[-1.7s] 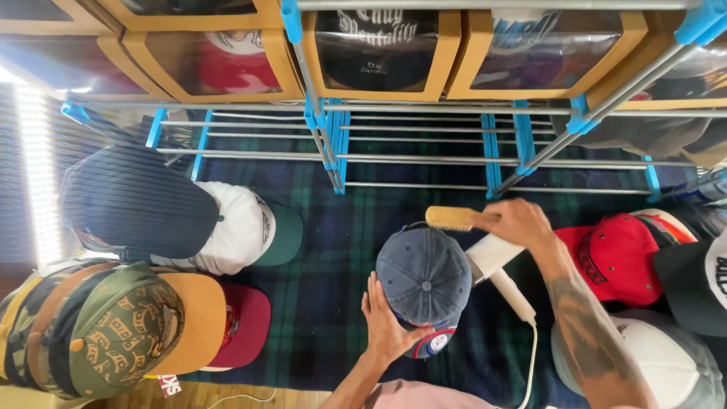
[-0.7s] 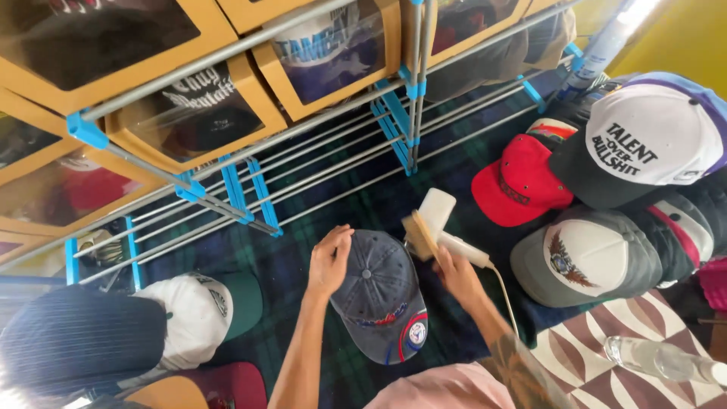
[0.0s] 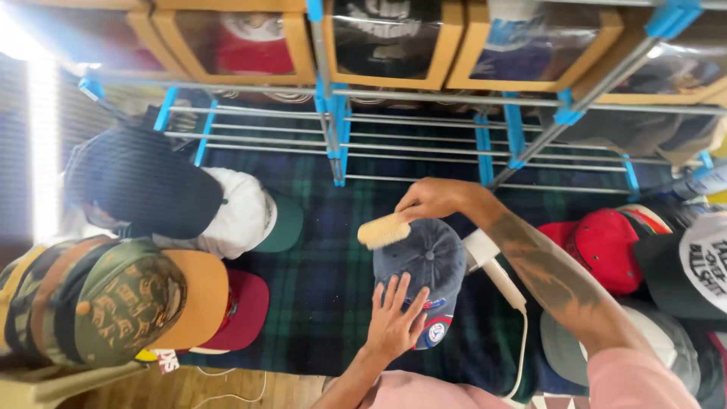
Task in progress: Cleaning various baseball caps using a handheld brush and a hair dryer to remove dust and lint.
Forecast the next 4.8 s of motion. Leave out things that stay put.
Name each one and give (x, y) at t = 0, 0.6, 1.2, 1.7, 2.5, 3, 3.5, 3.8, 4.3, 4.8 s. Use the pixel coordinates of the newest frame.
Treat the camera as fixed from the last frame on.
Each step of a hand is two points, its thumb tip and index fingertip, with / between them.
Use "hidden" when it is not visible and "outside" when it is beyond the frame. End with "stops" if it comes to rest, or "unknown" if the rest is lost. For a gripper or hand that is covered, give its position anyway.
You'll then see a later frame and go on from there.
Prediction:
wooden hand brush: (394, 226) (387, 197) (405, 331) (499, 337) (479, 233) (475, 334) stops
faded blue cap with red-trimmed brim: (420, 276) (417, 271) (419, 272) (412, 274) (411, 276) (417, 277) (423, 279) (455, 279) (430, 288) (441, 247)
left hand: (426, 313)/(427, 289) (416, 310)/(406, 285) (358, 287)/(383, 296) (378, 294)/(380, 300) (379, 294)/(384, 297) (377, 272)/(371, 259) (431, 266)/(426, 258) (436, 281)/(424, 270) (411, 293)/(404, 293) (378, 255)/(370, 239)
right hand: (401, 218)/(398, 217) (393, 191)/(396, 190) (413, 365)/(412, 333) (497, 353)/(500, 356) (486, 251)/(496, 257) (472, 345)/(480, 350) (440, 318)/(440, 321) (469, 302)/(465, 300) (453, 294)/(471, 240) (442, 204)/(443, 204)

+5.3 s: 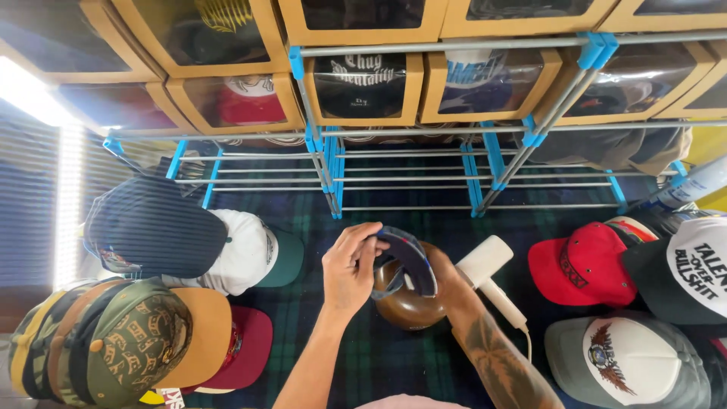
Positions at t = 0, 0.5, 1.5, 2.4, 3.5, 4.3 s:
faded blue cap with red-trimmed brim: (403, 259) (400, 254) (438, 168) hidden hidden (531, 135)
left hand: (369, 241)/(379, 226) (353, 270)/(355, 257) (427, 158)/(427, 149) (508, 122)/(517, 111) (438, 191)/(439, 183) (280, 275)/(269, 267)
right hand: (422, 232)/(417, 236) (420, 226)/(409, 212) (541, 156)/(533, 155) (586, 129)/(584, 130) (548, 213)/(551, 204) (313, 240)/(311, 233)

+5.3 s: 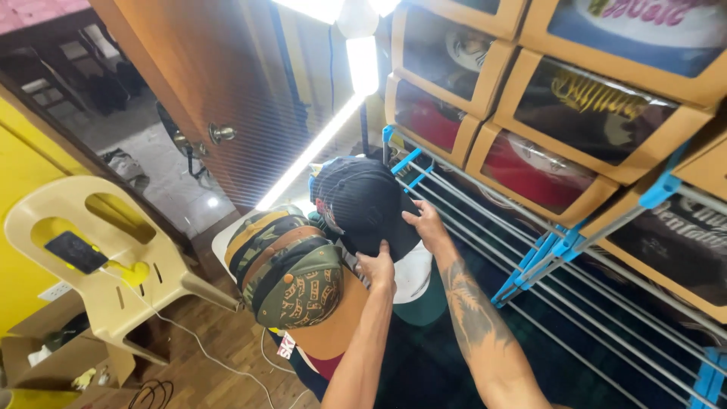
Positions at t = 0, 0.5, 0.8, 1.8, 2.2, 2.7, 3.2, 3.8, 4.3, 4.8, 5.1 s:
black cap with tiger patch: (369, 207) (458, 269) outside outside outside outside outside outside outside outside outside
left hand: (384, 239)/(355, 251) (433, 291)/(412, 276) (524, 402)/(513, 380) outside outside outside/(516, 408) outside (570, 405)/(580, 397) outside outside outside
right hand: (404, 209)/(412, 198) (488, 295)/(493, 279) outside outside outside outside outside outside outside outside outside

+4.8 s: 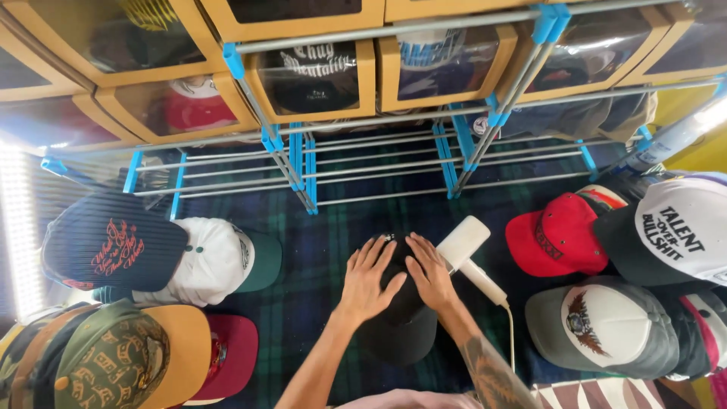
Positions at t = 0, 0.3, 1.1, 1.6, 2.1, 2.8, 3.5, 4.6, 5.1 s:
white handheld dryer: (466, 250) (466, 250) (466, 250) (459, 248) (497, 325) (491, 324) (369, 375) (432, 270) (471, 354)
left hand: (404, 277)/(390, 244) (411, 242)/(410, 234) (352, 261)/(357, 242) (359, 311)/(364, 318) (383, 264)/(390, 244) (384, 234)/(407, 235) (308, 272)/(334, 262) (351, 313)/(363, 308) (353, 312)/(363, 313)
right hand: (412, 259)/(408, 240) (415, 244)/(410, 233) (442, 265)/(441, 253) (471, 280)/(481, 275) (473, 353)/(509, 323) (481, 347)/(482, 337) (408, 386)/(415, 379) (438, 315)/(437, 287) (479, 400)/(479, 374)

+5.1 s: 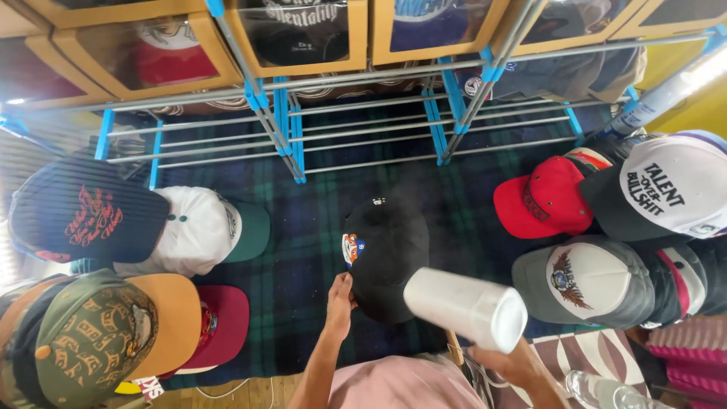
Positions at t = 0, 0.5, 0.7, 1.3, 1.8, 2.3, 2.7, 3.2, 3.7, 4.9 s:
wooden hand brush: (454, 347) (454, 347) (454, 347) (454, 347) (454, 347) (454, 347) (450, 280) (422, 178) (443, 238) (435, 214)
black cap with tiger patch: (386, 257) (386, 256) (376, 269) (389, 257) stops
white handheld dryer: (466, 309) (388, 347) (402, 248) (511, 227) (459, 204) (458, 203) (460, 210) stops
left hand: (348, 275)/(358, 277) (340, 278)/(357, 277) (339, 282)/(358, 278) (349, 272)/(362, 274) (349, 274)/(359, 277) (350, 273)/(363, 273) (349, 264)/(337, 248) (395, 252)/(346, 220) (392, 253)/(348, 222) (380, 265)/(343, 240)
right hand: (473, 352)/(471, 330) (453, 348)/(460, 330) (417, 288)/(426, 275) (500, 264)/(514, 265) (464, 237)/(482, 233) (459, 249)/(479, 239) (456, 305)/(455, 303) (420, 196)/(430, 193) (454, 263)/(443, 277) (443, 239)/(440, 241)

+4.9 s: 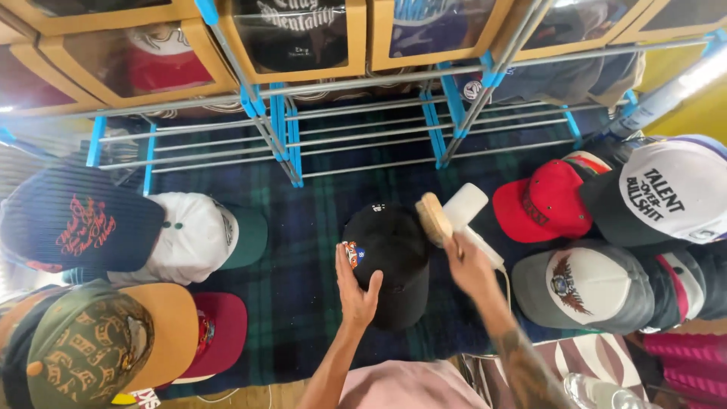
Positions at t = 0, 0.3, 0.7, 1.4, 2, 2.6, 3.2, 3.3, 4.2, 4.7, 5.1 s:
wooden hand brush: (440, 227) (361, 200) (337, 230) (402, 308) (475, 287) (414, 276) (355, 280) (373, 293) (435, 298) (477, 274) (468, 246)
left hand: (380, 271)/(342, 245) (385, 295)/(351, 276) (381, 299)/(367, 290) (324, 281)/(355, 281) (346, 280)/(354, 282) (360, 283)/(362, 278) (355, 284)/(363, 277) (352, 283)/(363, 279) stops
right hand: (443, 244)/(440, 245) (375, 205)/(382, 208) (348, 215)/(344, 215) (416, 321)/(417, 307) (469, 303)/(471, 297) (432, 288)/(439, 284) (373, 295)/(385, 291) (386, 304)/(395, 302) (436, 304)/(448, 301) (475, 283)/(485, 281) (465, 262)/(476, 262)

